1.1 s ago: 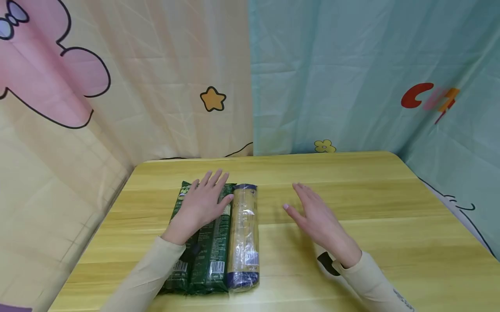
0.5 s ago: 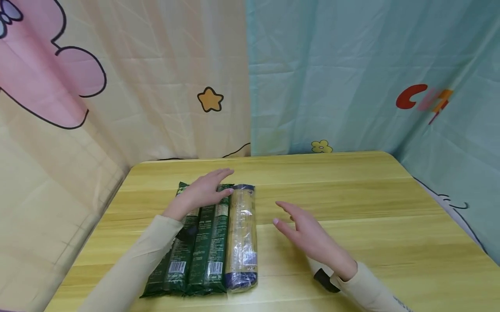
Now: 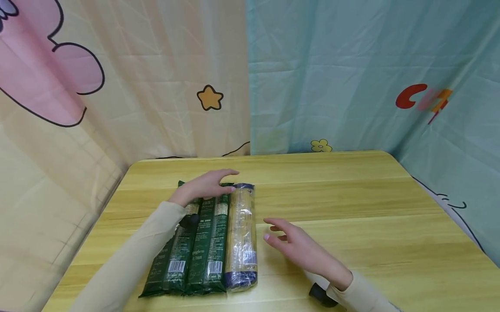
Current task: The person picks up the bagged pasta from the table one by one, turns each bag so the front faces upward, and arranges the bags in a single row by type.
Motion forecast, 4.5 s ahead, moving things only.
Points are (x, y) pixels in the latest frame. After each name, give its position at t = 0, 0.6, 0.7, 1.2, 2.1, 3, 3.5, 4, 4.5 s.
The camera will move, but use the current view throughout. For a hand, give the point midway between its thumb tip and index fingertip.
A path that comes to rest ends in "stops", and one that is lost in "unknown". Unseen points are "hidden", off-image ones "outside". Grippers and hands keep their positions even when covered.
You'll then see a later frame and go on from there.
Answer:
left hand: (235, 181) (241, 184) (241, 184) (243, 184) (246, 186) (249, 185) (249, 184) stops
right hand: (261, 228) (252, 247) (251, 250) (249, 258) (248, 260) stops

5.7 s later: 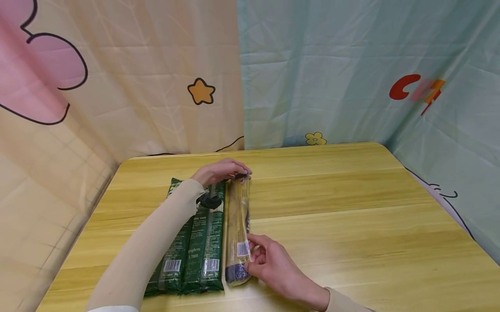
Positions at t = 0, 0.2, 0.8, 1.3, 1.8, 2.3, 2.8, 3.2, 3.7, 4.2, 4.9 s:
left hand: (247, 173) (249, 175) (247, 178) (246, 177) (245, 175) (245, 174) (244, 172) (245, 175) (242, 176) (236, 176) (235, 174)

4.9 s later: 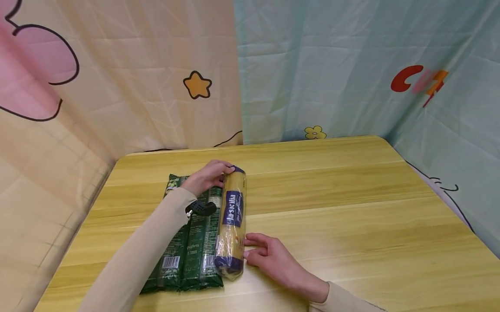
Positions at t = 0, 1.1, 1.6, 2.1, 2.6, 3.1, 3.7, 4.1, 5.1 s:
clear spaghetti bag with blue ends: (231, 219) (233, 219) (235, 218) (236, 218) (238, 221) stops
right hand: (242, 246) (243, 247) (244, 245) (245, 243) (247, 244) (252, 246) (252, 253) stops

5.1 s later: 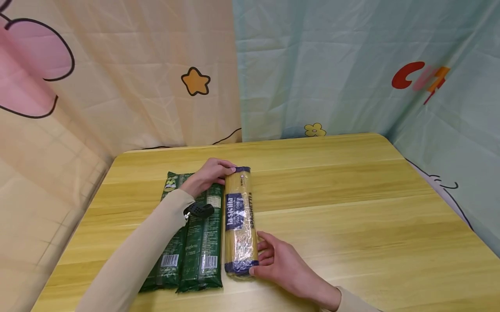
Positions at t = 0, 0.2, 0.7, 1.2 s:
clear spaghetti bag with blue ends: (240, 218) (240, 218) (241, 217) (249, 206)
left hand: (234, 169) (234, 169) (234, 168) (239, 159)
right hand: (249, 253) (250, 256) (252, 253) (262, 239)

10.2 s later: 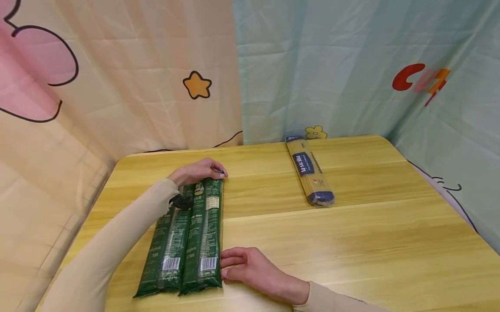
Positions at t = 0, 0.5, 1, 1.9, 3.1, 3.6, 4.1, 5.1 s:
left hand: (222, 178) (223, 176) (223, 175) (220, 171) (208, 175) stops
right hand: (216, 266) (215, 266) (214, 264) (209, 259) (206, 260) (202, 260) (200, 261) (198, 264)

